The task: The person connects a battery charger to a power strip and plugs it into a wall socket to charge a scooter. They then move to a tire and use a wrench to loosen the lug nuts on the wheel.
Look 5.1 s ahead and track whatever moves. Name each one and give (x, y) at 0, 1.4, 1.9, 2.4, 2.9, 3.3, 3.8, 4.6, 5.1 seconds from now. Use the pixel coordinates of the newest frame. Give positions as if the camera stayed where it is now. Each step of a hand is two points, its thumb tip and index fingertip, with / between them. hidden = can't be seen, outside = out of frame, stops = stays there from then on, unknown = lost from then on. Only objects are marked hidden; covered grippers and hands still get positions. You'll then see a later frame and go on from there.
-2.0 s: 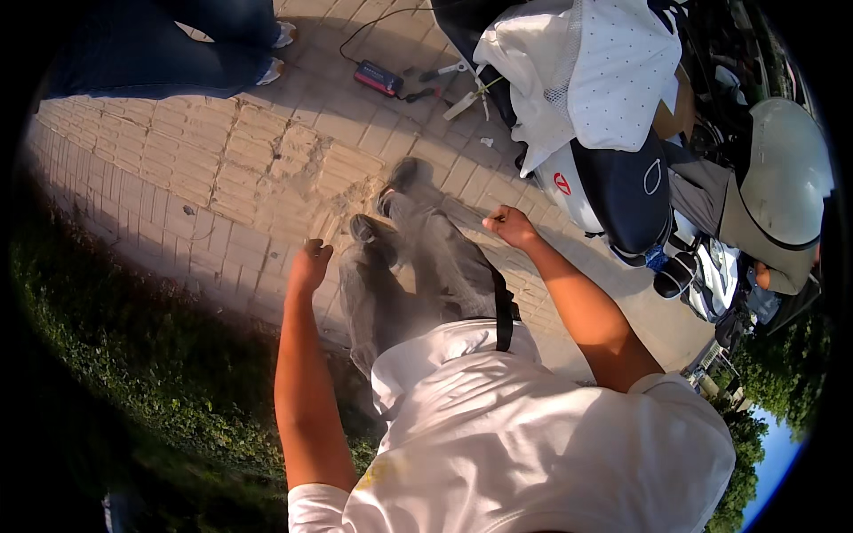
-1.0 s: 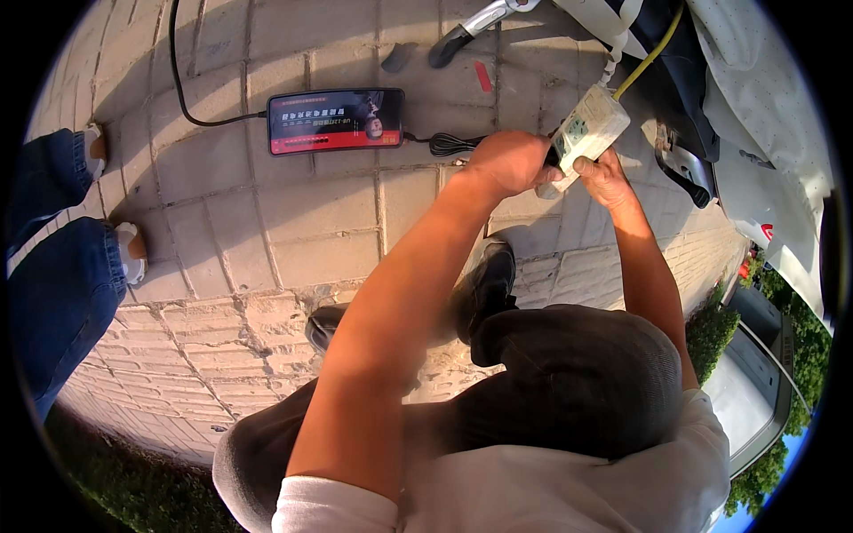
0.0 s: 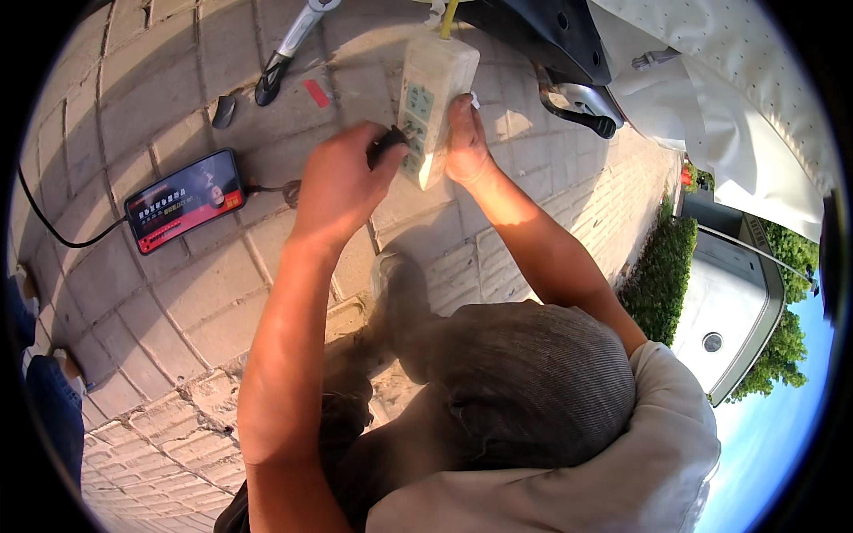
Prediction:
white power strip with yellow cord: (432, 109) (425, 82) (419, 72) (412, 68) (404, 68) (402, 91) (396, 111) (400, 88) (413, 84)
black plug with bundled cord: (388, 141) (400, 113) (397, 104) (390, 97) (389, 110) (388, 120) (388, 120) (387, 116) (394, 113)
left hand: (399, 150)/(385, 139) (404, 130)/(384, 122) (397, 126)/(380, 107) (393, 122)/(375, 97) (392, 120)/(375, 98) (401, 161)/(382, 160) (423, 173)/(379, 151) (413, 134)/(385, 128) (393, 134)/(377, 133)
right hand: (471, 97)/(415, 87) (453, 88)/(443, 75) (444, 85)/(437, 67) (436, 83)/(431, 64) (429, 84)/(422, 64) (439, 77)/(408, 72) (441, 64)/(377, 78) (458, 66)/(411, 66) (467, 73)/(430, 54)

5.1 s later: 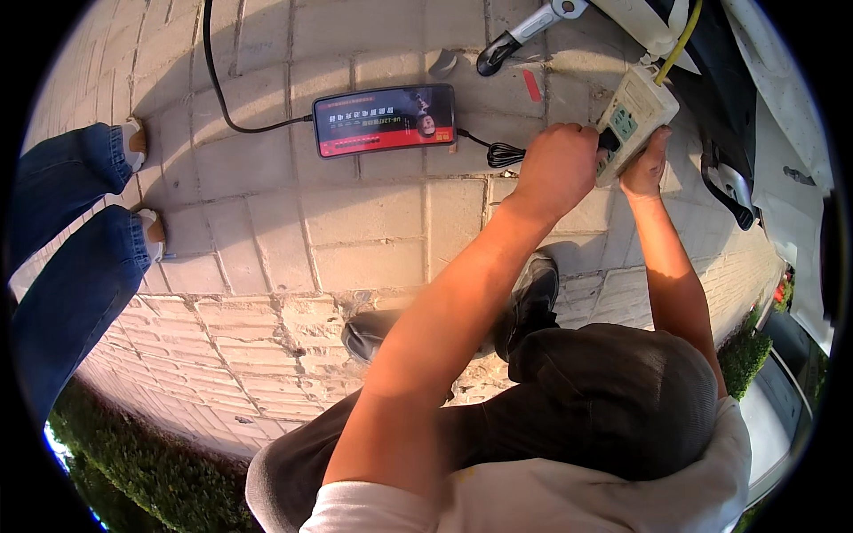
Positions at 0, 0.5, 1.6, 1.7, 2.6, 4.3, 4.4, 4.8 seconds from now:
white power strip with yellow cord: (632, 123) (632, 120) (631, 120) (626, 121) (666, 124) (650, 130) (650, 132) (665, 136)
black plug with bundled cord: (606, 139) (609, 141) (605, 142) (597, 142) (572, 137) (584, 153) (586, 153) (591, 161)
left hand: (602, 156)/(587, 149) (603, 157)/(587, 155) (603, 152)/(589, 144) (599, 154)/(587, 145) (589, 143)/(572, 130) (604, 175)/(590, 151) (606, 174)/(592, 150) (601, 181)/(598, 158)
right hand: (669, 130)/(638, 97) (659, 131)/(631, 106) (665, 128)/(615, 95) (660, 123)/(610, 94) (687, 123)/(646, 96) (678, 123)/(634, 92) (678, 124)/(633, 93) (705, 111)/(648, 93)

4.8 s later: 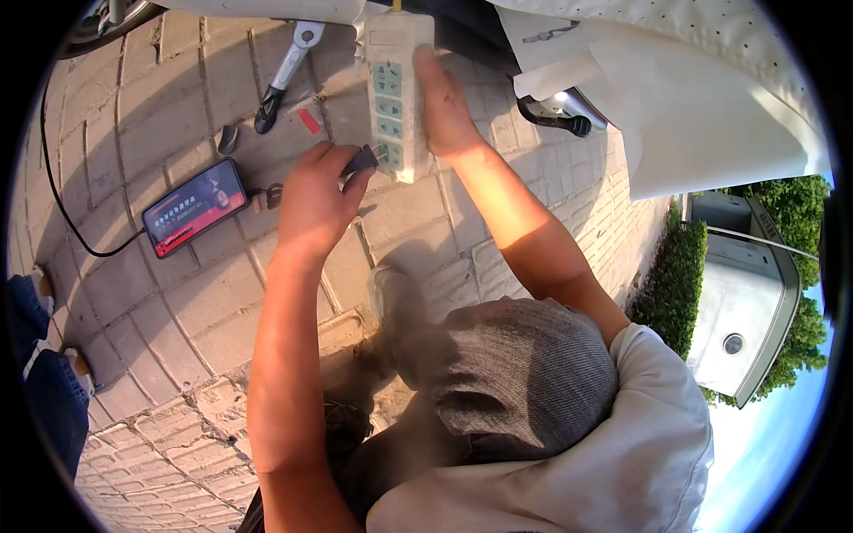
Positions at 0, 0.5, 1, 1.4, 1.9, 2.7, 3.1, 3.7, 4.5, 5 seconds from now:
white power strip with yellow cord: (399, 96) (387, 100) (369, 108) (371, 95) (377, 87) (375, 93) (374, 83) (339, 66) stops
black plug with bundled cord: (361, 160) (372, 162) (387, 158) (379, 140) (370, 130) (377, 136) (363, 126) (323, 100) (323, 100) (333, 104)
left hand: (367, 172)/(356, 154) (370, 177)/(363, 155) (368, 176)/(369, 167) (376, 175)/(360, 139) (380, 175)/(362, 138) (381, 171)/(366, 137) (382, 170)/(365, 135) (399, 188)/(387, 165) (388, 197)/(376, 182) (280, 199)/(277, 195)
right hand: (429, 48)/(384, 69) (409, 59)/(372, 81) (410, 78)/(377, 98) (389, 94)/(389, 82) (397, 95)/(394, 77) (401, 101)/(395, 82) (395, 94)/(390, 75) (401, 179)/(399, 160) (391, 193)/(382, 176) (321, 185)/(311, 174)

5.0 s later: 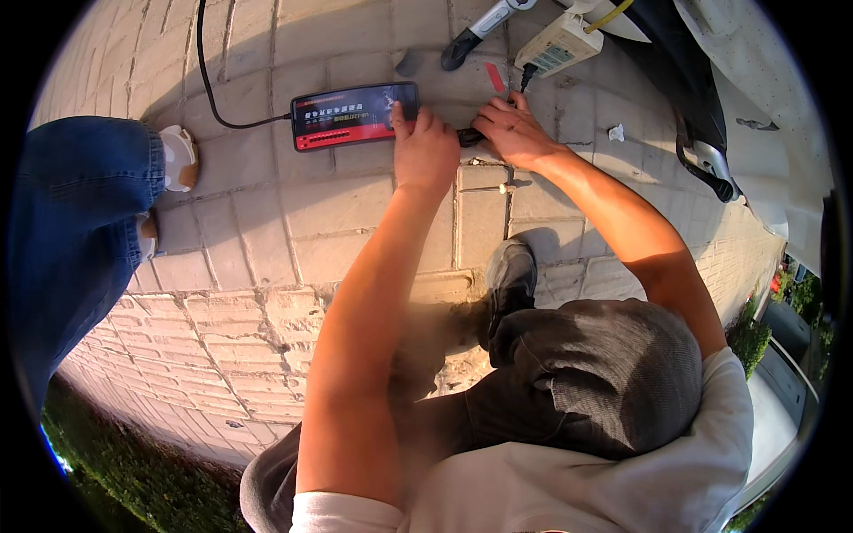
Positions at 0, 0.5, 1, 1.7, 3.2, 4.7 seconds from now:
black plug with bundled cord: (528, 72) (537, 68) (537, 74) (537, 74) (533, 68) (545, 93)
left hand: (445, 139)/(443, 135) (444, 131)/(444, 131) (444, 130)/(444, 130) (442, 133)/(444, 130) (438, 135)/(440, 128) (529, 115)/(529, 112)
right hand: (486, 142)/(480, 128) (484, 128)/(484, 119) (485, 136)/(487, 125) (486, 139)/(482, 125) (553, 95)/(568, 85) (567, 74)/(571, 55)

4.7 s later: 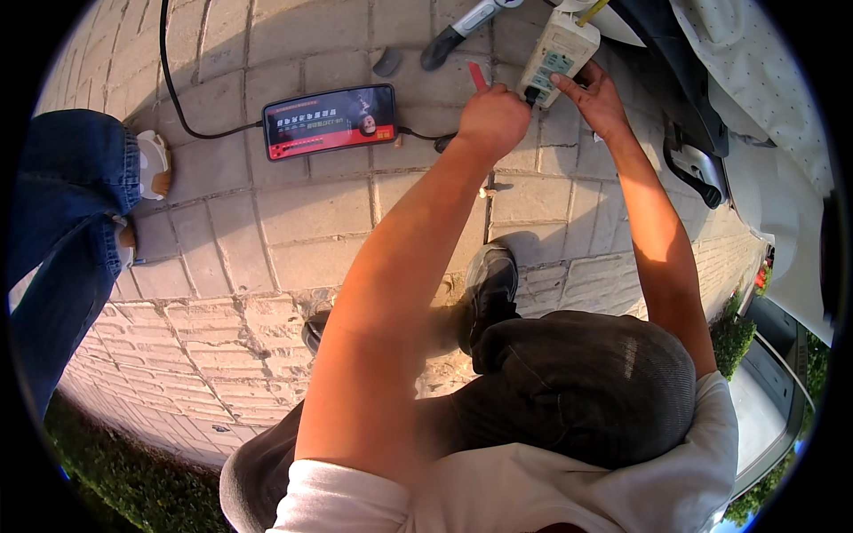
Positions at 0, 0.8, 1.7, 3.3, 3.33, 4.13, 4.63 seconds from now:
white power strip with yellow cord: (558, 59) (556, 57) (556, 57) (550, 68) (552, 68) (573, 85) (588, 77)
black plug with bundled cord: (530, 95) (514, 84) (516, 85) (509, 104) (510, 104) (570, 105) (570, 105)
left hand: (513, 118)/(512, 115) (510, 105)/(509, 113) (510, 104)/(510, 113) (518, 108)/(506, 108) (519, 109)/(506, 109) (594, 39)/(583, 31) (587, 43)/(584, 46)
right hand: (555, 76)/(560, 56) (545, 75)/(556, 60) (546, 73)/(556, 61) (542, 88)/(551, 74) (542, 89)/(550, 76) (551, 114)/(564, 90) (565, 107)/(587, 86)

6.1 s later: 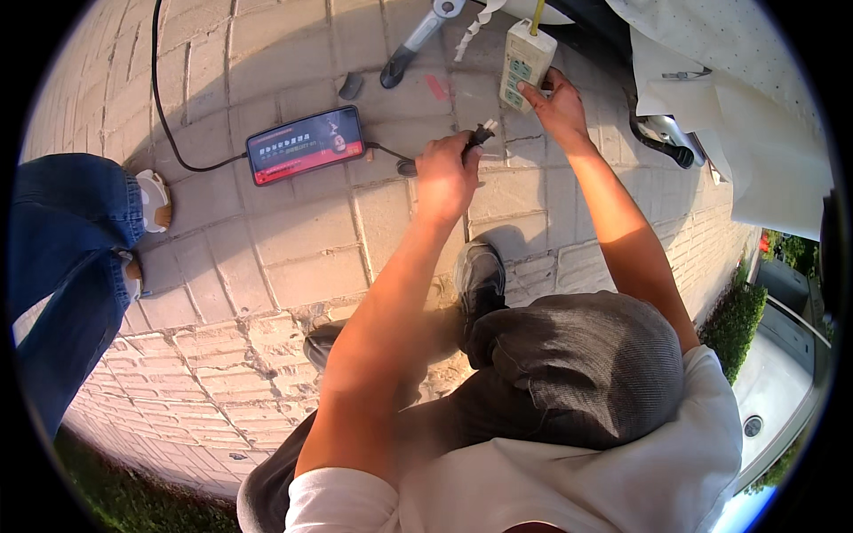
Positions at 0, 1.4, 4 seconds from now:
white power strip with yellow cord: (525, 67) (538, 3) (538, 3)
black plug with bundled cord: (478, 136) (596, 47) hidden
left hand: (474, 151)/(468, 144) (417, 173)/(406, 150) (346, 500)/(284, 420)
right hand: (522, 84)/(538, 75) (612, 39)/(598, 54) unknown

